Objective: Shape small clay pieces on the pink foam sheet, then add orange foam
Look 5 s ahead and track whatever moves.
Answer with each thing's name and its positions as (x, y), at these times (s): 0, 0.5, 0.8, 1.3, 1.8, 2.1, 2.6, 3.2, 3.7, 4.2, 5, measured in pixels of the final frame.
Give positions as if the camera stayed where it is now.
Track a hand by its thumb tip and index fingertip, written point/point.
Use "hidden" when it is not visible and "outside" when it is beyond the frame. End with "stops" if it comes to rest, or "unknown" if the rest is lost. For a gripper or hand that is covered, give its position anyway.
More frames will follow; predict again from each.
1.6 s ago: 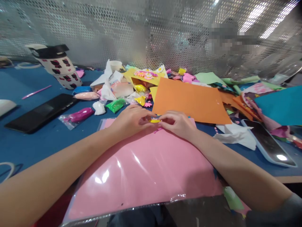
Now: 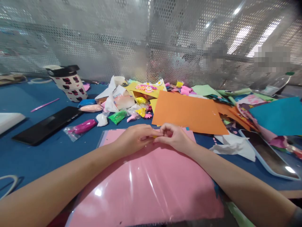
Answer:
small yellow clay piece: (155, 136) (154, 133) (155, 132) (157, 130) (156, 131) (158, 131) (156, 131) (156, 130) (158, 131) (159, 132) (157, 130)
left hand: (156, 137)/(161, 135) (157, 134)/(154, 136) (157, 135)/(157, 136) (156, 132)/(156, 130) (155, 132)/(153, 132) (156, 133)/(154, 131) (155, 131)/(156, 131) (154, 130)/(156, 129) (155, 131)/(157, 129) (156, 133)/(157, 132) (156, 130)/(155, 130)
right hand: (153, 139)/(162, 136) (157, 136)/(153, 130) (156, 135)/(154, 133) (157, 133)/(157, 132) (156, 133)/(155, 131) (157, 133)/(156, 132) (156, 132)/(157, 132) (157, 133)/(157, 129) (158, 132)/(157, 130) (158, 134)/(156, 132) (154, 133)/(150, 131)

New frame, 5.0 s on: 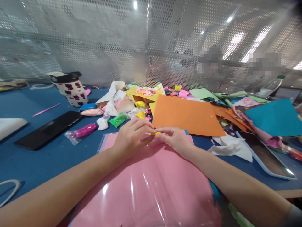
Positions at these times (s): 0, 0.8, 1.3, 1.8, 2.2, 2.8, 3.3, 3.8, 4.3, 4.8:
left hand: (155, 133)/(154, 133) (156, 133)/(158, 129) (156, 132)/(155, 129) (156, 135)/(156, 127) (155, 132)/(155, 137) (156, 134)/(157, 139) (154, 133)/(155, 129) (153, 133)/(155, 130) (155, 133)/(156, 132) (159, 138)/(160, 130)
right hand: (153, 135)/(150, 134) (156, 135)/(155, 131) (157, 134)/(158, 130) (157, 135)/(157, 133) (157, 134)/(156, 130) (156, 135)/(154, 132) (157, 133)/(156, 130) (157, 134)/(157, 131) (154, 134)/(150, 130) (156, 133)/(154, 140)

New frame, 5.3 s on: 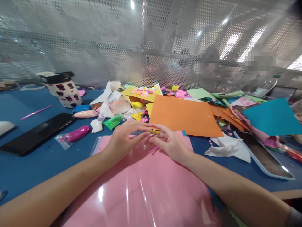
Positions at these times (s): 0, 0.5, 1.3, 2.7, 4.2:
small yellow clay piece: (154, 132) (152, 134) (153, 134) (152, 135) (149, 160)
left hand: (149, 133)/(150, 132) (150, 135)/(151, 135) (152, 137)/(152, 134) (152, 137)/(153, 127) (138, 119)/(142, 112)
right hand: (150, 138)/(147, 129) (152, 135)/(149, 134) (154, 135)/(152, 136) (152, 137)/(152, 136) (152, 155)/(153, 159)

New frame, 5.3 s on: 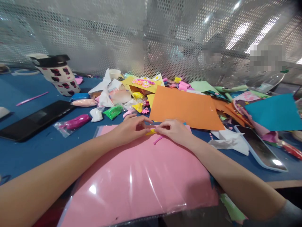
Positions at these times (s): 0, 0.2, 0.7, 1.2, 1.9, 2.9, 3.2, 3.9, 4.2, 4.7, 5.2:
pink plastic sculpting tool: (159, 139) (159, 139) (160, 138) (165, 122) (162, 123) (160, 125) (162, 126) (162, 127) (162, 128) (160, 128) (161, 125)
left hand: (152, 130)/(152, 125) (152, 130)/(149, 127) (151, 133)/(152, 132) (151, 135)/(152, 131) (146, 131)/(152, 132) (150, 133)/(152, 132) (150, 134)/(152, 134) (149, 133)/(152, 133) (148, 133)/(152, 133) (145, 127)/(148, 128) (145, 128)/(148, 130)
right hand: (155, 128)/(157, 132) (162, 126)/(162, 129) (167, 135)/(165, 137) (164, 118)/(164, 119) (162, 119)/(158, 130) (161, 120)/(157, 130) (160, 120)/(157, 130) (161, 121)/(158, 129) (160, 122)/(158, 130) (158, 126)/(162, 125) (160, 123)/(164, 123)

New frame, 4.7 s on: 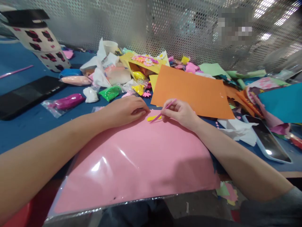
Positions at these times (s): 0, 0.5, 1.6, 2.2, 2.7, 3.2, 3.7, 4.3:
left hand: (145, 111)/(149, 112) (146, 113)/(149, 114) (146, 120)/(152, 117) (146, 119)/(153, 116) (144, 117)/(155, 118) (143, 114)/(152, 114) (145, 117)/(152, 117) (143, 117)/(155, 118)
right hand: (160, 110)/(165, 110) (163, 106)/(168, 107) (161, 116)/(159, 117) (157, 115)/(155, 114) (158, 112)/(156, 116) (158, 111)/(156, 116) (157, 114)/(155, 120) (158, 115)/(155, 118)

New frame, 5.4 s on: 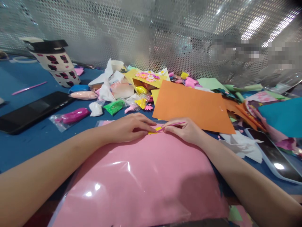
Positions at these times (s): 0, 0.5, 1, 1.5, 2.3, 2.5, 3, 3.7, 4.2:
small yellow clay piece: (155, 131) (154, 131) (155, 130) (155, 130) (154, 136) (154, 137) (150, 134) (152, 135) (154, 137)
pink plastic sculpting tool: (170, 126) (173, 123) (171, 125) (173, 121) (169, 127) (169, 128) (176, 118) (174, 126) (171, 129)
left hand: (145, 131)/(157, 132) (147, 131)/(160, 128) (146, 132)/(160, 130) (147, 133)/(160, 123) (151, 132)/(154, 130) (153, 138)/(157, 135) (156, 138)/(148, 137) (157, 141)/(154, 137) (152, 137)/(155, 136)
right hand: (165, 129)/(162, 131) (168, 124)/(166, 127) (165, 127)/(162, 131) (169, 121)/(166, 127) (164, 128)/(161, 132) (162, 131)/(160, 134) (170, 119)/(169, 124) (166, 127)/(164, 131) (165, 132)/(159, 136)

